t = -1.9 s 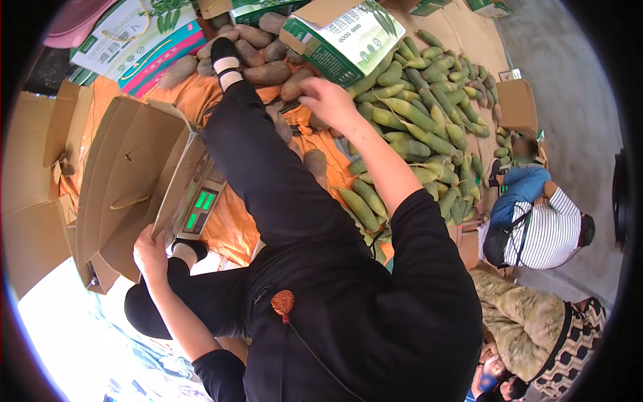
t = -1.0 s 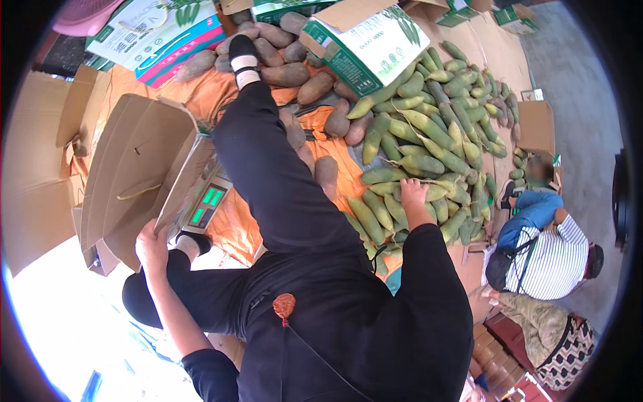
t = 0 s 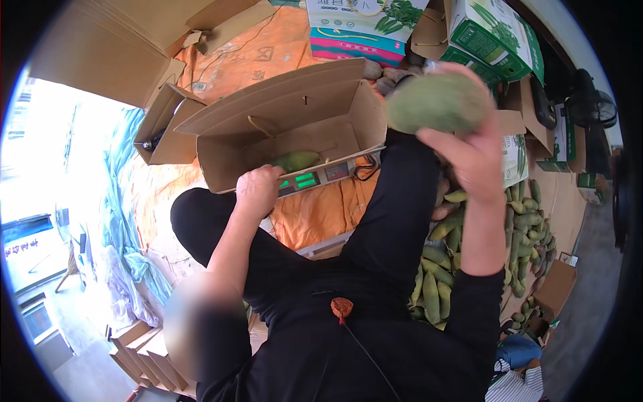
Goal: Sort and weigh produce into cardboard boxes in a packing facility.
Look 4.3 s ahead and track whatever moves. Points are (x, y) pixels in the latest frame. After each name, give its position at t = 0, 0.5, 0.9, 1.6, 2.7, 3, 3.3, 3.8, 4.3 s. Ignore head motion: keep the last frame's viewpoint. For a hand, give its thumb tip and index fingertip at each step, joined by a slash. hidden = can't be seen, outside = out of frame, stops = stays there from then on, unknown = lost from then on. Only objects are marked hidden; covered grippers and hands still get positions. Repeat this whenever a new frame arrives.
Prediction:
dark green radish: (437, 104) (262, 129) (291, 138) stops
long green radish: hidden hidden hidden (467, 264) (345, 83) (321, 153) stops
right hand: (420, 133)/(438, 73) (269, 152)/(268, 132) (424, 143)/(424, 129) (458, 261)/(458, 257) (346, 107)/(351, 75) (353, 125)/(351, 104) (455, 187)/(458, 181) (429, 254)/(429, 244) (430, 253)/(429, 246)

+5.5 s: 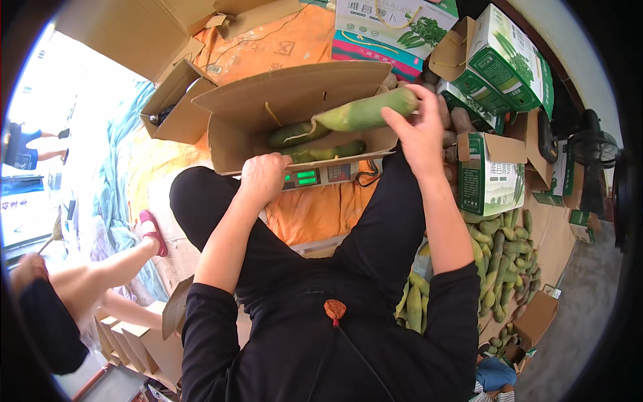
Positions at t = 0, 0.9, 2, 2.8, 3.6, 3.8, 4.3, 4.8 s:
green radish with pale tip and curled root: (367, 111) (331, 132) stops
light green radish: (402, 292) (402, 292) (399, 285) hidden (282, 121) (290, 134) (293, 146) (293, 146)
left hand: (283, 170)/(286, 166) (281, 171)/(281, 162) (275, 166)/(277, 160) (285, 172)/(284, 169) (292, 168)/(293, 168) (297, 167)/(295, 169) (280, 168)/(283, 159) (277, 168)/(279, 159)
right hand: (390, 112)/(407, 89) (405, 254)/(406, 254) (391, 281)/(403, 272) (406, 276)/(411, 272) (290, 138)/(270, 98) (294, 144)/(280, 111) (458, 179)/(461, 169) (411, 267)/(414, 265)

